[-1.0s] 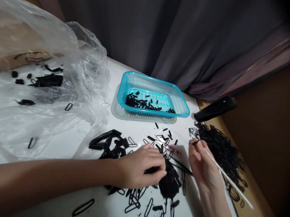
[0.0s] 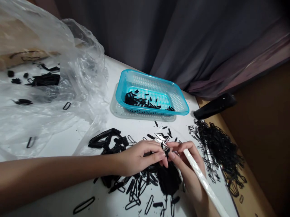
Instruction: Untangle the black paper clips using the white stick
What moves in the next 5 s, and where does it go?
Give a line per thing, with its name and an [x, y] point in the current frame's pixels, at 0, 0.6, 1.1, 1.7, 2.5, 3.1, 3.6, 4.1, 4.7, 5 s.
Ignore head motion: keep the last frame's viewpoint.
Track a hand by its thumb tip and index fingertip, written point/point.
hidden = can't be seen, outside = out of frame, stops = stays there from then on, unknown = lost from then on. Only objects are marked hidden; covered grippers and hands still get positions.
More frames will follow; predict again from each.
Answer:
white stick: [206, 186] [201, 189] [202, 185] [225, 184] [211, 178] [202, 179] [197, 178] [203, 179] [218, 179] [222, 182]
tangled bunch of black paper clips: [167, 175] [167, 175] [167, 175] [168, 175] [163, 167] [162, 167] [163, 166] [164, 166] [166, 163] [167, 163]
left hand: [166, 155]/[167, 170] [165, 153]/[165, 166] [165, 152]/[167, 161] [161, 167]/[162, 165] [159, 155]/[163, 151] [162, 155]/[161, 151] [162, 151]/[159, 149] [162, 151]/[160, 147] [161, 150]/[158, 150] [161, 150]/[160, 147]
right hand: [171, 153]/[179, 154] [172, 156]/[177, 159] [173, 152]/[178, 152] [191, 143]/[193, 146] [172, 160]/[174, 163] [169, 159]/[169, 162] [172, 154]/[170, 156] [172, 153]/[171, 154] [186, 145]/[184, 146] [184, 148]/[185, 151]

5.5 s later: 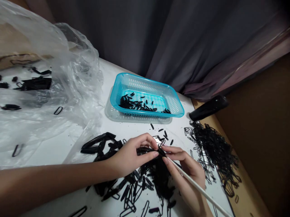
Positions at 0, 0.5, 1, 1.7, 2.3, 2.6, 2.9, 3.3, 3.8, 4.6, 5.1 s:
white stick: [199, 189] [200, 189] [199, 189] [193, 188] [188, 190] [191, 187] [200, 178] [202, 189] [203, 189] [204, 184] [202, 188]
left hand: [157, 153]/[156, 150] [157, 153]/[156, 151] [157, 153]/[155, 152] [154, 154]/[154, 153] [155, 153]/[154, 152] [155, 154]/[154, 153] [155, 155]/[155, 156] [156, 154]/[154, 155] [156, 156]/[154, 158] [155, 158]/[155, 155] [155, 158]/[153, 155]
right hand: [167, 161]/[167, 163] [165, 161]/[164, 161] [164, 162]/[163, 164] [163, 162]/[160, 166] [164, 162]/[160, 163] [165, 160]/[161, 160] [166, 154]/[167, 159] [166, 163]/[166, 165] [164, 163]/[164, 164] [164, 164]/[165, 166] [164, 164]/[164, 166]

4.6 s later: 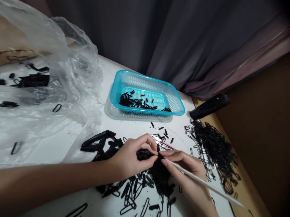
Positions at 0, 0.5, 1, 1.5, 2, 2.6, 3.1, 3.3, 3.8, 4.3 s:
white stick: [204, 183] [203, 186] [196, 186] [197, 188] [201, 188] [203, 186] [203, 186] [198, 188] [196, 188] [198, 186]
left hand: [155, 157]/[155, 153] [155, 156]/[153, 154] [155, 154]/[155, 150] [156, 153]/[158, 157] [155, 156]/[156, 159] [156, 152]/[156, 156] [156, 153]/[155, 157] [156, 155]/[155, 159] [156, 154]/[155, 159] [159, 148]/[154, 152]
right hand: [165, 162]/[165, 165] [164, 162]/[164, 164] [165, 161]/[165, 165] [167, 162]/[166, 165] [165, 162]/[165, 165] [166, 161]/[166, 163] [165, 161]/[165, 164] [165, 162]/[163, 166] [166, 161]/[164, 164] [168, 157]/[167, 162]

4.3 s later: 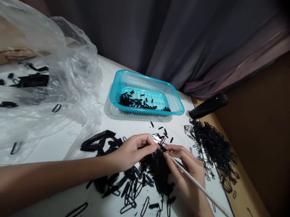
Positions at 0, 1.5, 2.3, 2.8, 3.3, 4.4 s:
white stick: [197, 184] [210, 184] [199, 183] [208, 173] [202, 177] [207, 182]
tangled bunch of black paper clips: [159, 166] [160, 168] [160, 169] [155, 172] [153, 170] [152, 175]
left hand: [158, 147]/[154, 152] [161, 152]/[158, 155] [158, 158]/[157, 161] [160, 160]/[153, 160] [162, 155]/[161, 153] [162, 169]/[157, 159]
right hand: [168, 156]/[167, 161] [176, 152]/[180, 159] [170, 154]/[169, 160] [175, 149]/[171, 156] [167, 155]/[167, 160] [174, 150]/[175, 150]

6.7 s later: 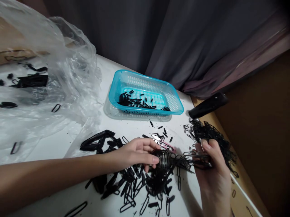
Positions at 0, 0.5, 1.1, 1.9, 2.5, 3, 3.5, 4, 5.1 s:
white stick: [236, 183] [227, 187] [210, 181] [206, 180] [202, 185] [199, 187] [201, 189] [200, 189] [186, 181]
tangled bunch of black paper clips: [164, 167] [160, 164] [159, 166] [161, 166] [159, 167] [158, 168] [158, 169] [157, 169] [160, 169]
left hand: [160, 161]/[159, 153] [162, 159]/[159, 160] [163, 160]/[157, 155] [159, 147]/[156, 153] [160, 153]/[156, 155] [159, 152]/[156, 157] [157, 154]/[156, 158] [153, 155]/[151, 161] [155, 153]/[153, 158]
right hand: [204, 143]/[214, 157] [205, 148]/[188, 153] [167, 163]/[171, 161] [173, 156]/[175, 150] [170, 164]/[171, 159] [167, 165]/[164, 162] [168, 167]/[163, 164] [168, 168]/[162, 168] [169, 159]/[165, 155]

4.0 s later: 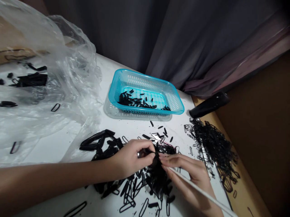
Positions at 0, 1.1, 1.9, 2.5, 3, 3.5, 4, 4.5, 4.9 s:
white stick: [201, 190] [187, 182] [198, 182] [197, 187] [192, 187] [197, 186] [220, 170] [187, 190] [185, 189]
tangled bunch of black paper clips: [157, 169] [160, 169] [159, 168] [157, 168] [156, 169] [158, 169] [161, 165] [158, 169] [157, 169]
left hand: [153, 155]/[151, 161] [154, 153]/[153, 158] [154, 148]/[152, 154] [153, 148]/[153, 154] [151, 150]/[151, 154] [152, 151]/[152, 155] [151, 153]/[150, 156] [156, 150]/[155, 157] [154, 152]/[151, 159]
right hand: [168, 169]/[162, 168] [169, 159]/[165, 156] [172, 163]/[168, 152] [164, 161]/[160, 154] [161, 159]/[157, 154] [164, 158]/[159, 152] [184, 147]/[181, 145] [164, 160]/[159, 154] [163, 161]/[158, 155]

